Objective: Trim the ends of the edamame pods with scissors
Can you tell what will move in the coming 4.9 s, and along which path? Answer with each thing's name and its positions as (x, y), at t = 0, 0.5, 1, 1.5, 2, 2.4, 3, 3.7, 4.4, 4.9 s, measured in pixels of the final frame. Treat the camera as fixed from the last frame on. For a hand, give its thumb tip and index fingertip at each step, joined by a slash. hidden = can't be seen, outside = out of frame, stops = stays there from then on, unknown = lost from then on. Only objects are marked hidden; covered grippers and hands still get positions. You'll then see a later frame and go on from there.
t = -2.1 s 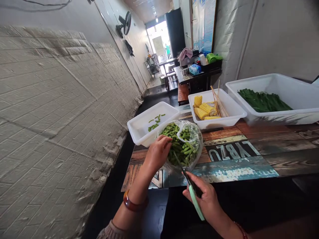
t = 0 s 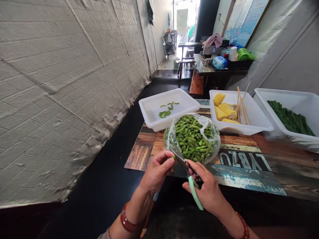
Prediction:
scissors with mint-green handles: (189, 173) (171, 176) (173, 176) (183, 178) (187, 183) (187, 185) (185, 189) (185, 188) (185, 189) (184, 194)
green edamame pod: (173, 158) (170, 159) (168, 161) (165, 162) (174, 166) (178, 176) (175, 171) (174, 173) (174, 174) (171, 181)
left hand: (175, 159)/(175, 160) (156, 166)/(159, 167) (158, 168)/(161, 169) (166, 163)/(165, 163) (175, 165)/(173, 163) (184, 176)/(181, 177) (177, 173)/(175, 173) (175, 174)/(173, 175) (175, 176)/(173, 176) (171, 182)/(170, 185)
right hand: (186, 182)/(185, 161) (170, 186)/(166, 164) (171, 187)/(168, 166) (178, 181)/(177, 167) (182, 193)/(181, 172) (183, 192)/(182, 171) (182, 198)/(182, 176) (180, 196)/(182, 175) (180, 197)/(182, 177) (181, 200)/(180, 182)

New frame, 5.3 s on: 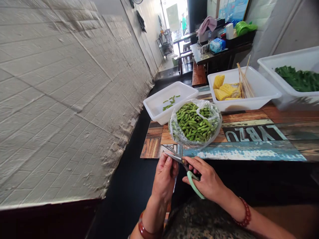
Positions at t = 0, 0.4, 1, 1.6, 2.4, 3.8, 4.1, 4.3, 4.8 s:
scissors with mint-green handles: (187, 168) (188, 166) (189, 165) (188, 167) (193, 164) (211, 154) (271, 141) (276, 136) (224, 154)
green edamame pod: hidden hidden hidden hidden (167, 149) (180, 168) (182, 169) (186, 153) (162, 100)
left hand: (172, 156)/(173, 160) (173, 153)/(175, 155) (175, 151)/(176, 154) (174, 154)/(175, 159) (173, 153)/(167, 145) (181, 164)/(182, 163) (182, 164)/(183, 161) (187, 153)/(188, 150) (167, 104)/(169, 96)
right hand: (186, 178)/(182, 159) (186, 175)/(182, 157) (187, 174)/(184, 156) (186, 175)/(183, 162) (188, 168)/(186, 155) (204, 157)/(205, 144) (249, 148)/(260, 134) (255, 148)/(262, 136) (217, 160)/(218, 148)

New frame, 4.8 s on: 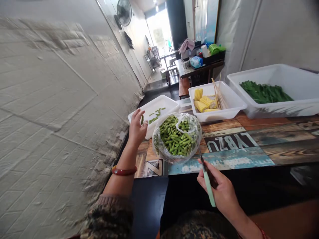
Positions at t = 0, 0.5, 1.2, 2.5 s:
scissors with mint-green handles: (204, 169) (196, 171) (196, 172) (172, 192)
green edamame pod: hidden hidden (162, 140) (156, 184)
left hand: (147, 123)/(148, 115) (176, 140)/(179, 134) (168, 143)/(167, 138) (159, 183)/(159, 187)
right hand: (198, 178)/(199, 163) (192, 178)/(191, 163) (192, 180)/(191, 166) (173, 205)/(168, 183)

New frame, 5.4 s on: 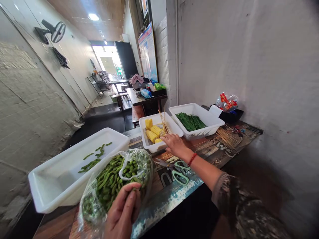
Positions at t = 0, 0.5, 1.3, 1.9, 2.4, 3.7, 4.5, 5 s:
scissors with mint-green handles: (173, 169) (173, 169) (173, 169) (173, 169) (173, 166) hidden (180, 150) (180, 150)
clear plastic bag of edamame: (118, 186) (118, 186) (118, 186) (118, 186) (124, 187) (161, 143) (158, 142) (160, 141)
white tub of corn and skewers: (159, 131) (158, 129) (190, 110) (199, 118) stops
green edamame pod: (136, 190) hidden hidden hidden hidden hidden (131, 171) hidden
left hand: (137, 192)/(137, 188) (150, 187)/(152, 187) (167, 170)/(166, 162) (82, 208)/(81, 210) (99, 205)/(97, 200) unknown
right hand: (167, 149)/(161, 140) (163, 140)/(162, 138) (191, 119)/(192, 118) (171, 139)/(167, 132) (177, 171)/(172, 163) (176, 149)/(175, 144) (151, 162)/(145, 148) (149, 158)/(148, 154)

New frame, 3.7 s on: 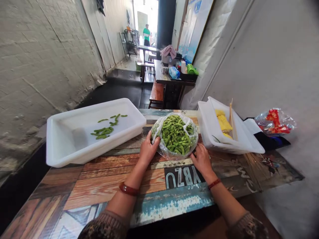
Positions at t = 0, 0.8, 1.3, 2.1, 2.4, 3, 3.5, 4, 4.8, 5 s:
handful of edamame pods: hidden hidden (170, 146) (158, 175) (158, 175) (155, 176) (167, 172) stops
right hand: (192, 151)/(192, 145) (162, 155)/(160, 138) (162, 152)/(162, 146) (176, 152)/(174, 142) (171, 150)/(168, 142) (165, 182)/(156, 176) (184, 186)/(180, 176) (195, 159)/(195, 154) (205, 169)/(204, 160) (205, 169)/(206, 160)

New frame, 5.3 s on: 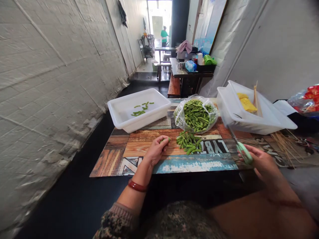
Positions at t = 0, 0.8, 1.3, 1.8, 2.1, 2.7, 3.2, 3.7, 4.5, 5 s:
scissors with mint-green handles: (238, 144) (188, 148) (186, 146) (186, 146) (187, 144) (179, 146) (211, 134) (221, 159) (205, 158) (200, 163)
green edamame pod: (168, 139) (165, 143) (165, 143) (164, 143) (166, 140) (163, 148) hidden hidden hidden hidden
green edamame pod: hidden hidden hidden hidden hidden hidden hidden (191, 148) (181, 151) (173, 158)
left hand: (171, 139)/(170, 141) (173, 142)/(171, 142) (173, 142)/(170, 144) (172, 142)/(169, 143) (168, 140)/(166, 141) (170, 141)/(165, 141) (172, 139)/(171, 143) (190, 153)/(189, 150) (185, 154)/(182, 154) (182, 157)/(181, 156)
right hand: (241, 150)/(239, 146) (188, 160)/(185, 147) (185, 158)/(182, 146) (185, 155)/(183, 145) (185, 153)/(185, 143) (181, 157)/(177, 145) (207, 144)/(203, 139) (208, 172)/(198, 171) (192, 171)/(193, 155) (186, 176)/(187, 158)

